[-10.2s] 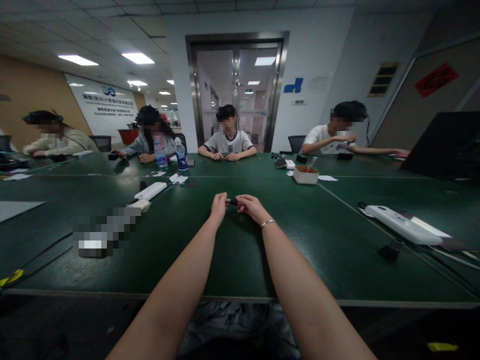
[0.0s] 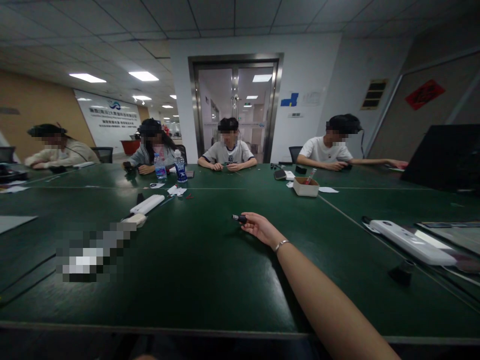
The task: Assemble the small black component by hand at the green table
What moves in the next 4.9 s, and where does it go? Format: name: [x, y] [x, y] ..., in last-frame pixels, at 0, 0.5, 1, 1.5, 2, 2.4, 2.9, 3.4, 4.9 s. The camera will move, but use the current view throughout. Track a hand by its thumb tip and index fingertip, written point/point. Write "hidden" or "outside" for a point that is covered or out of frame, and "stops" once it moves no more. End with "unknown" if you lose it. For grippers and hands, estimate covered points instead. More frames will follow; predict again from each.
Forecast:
right hand: [246, 217]/[243, 214] [242, 211]/[241, 209] [240, 212]/[239, 209] stops

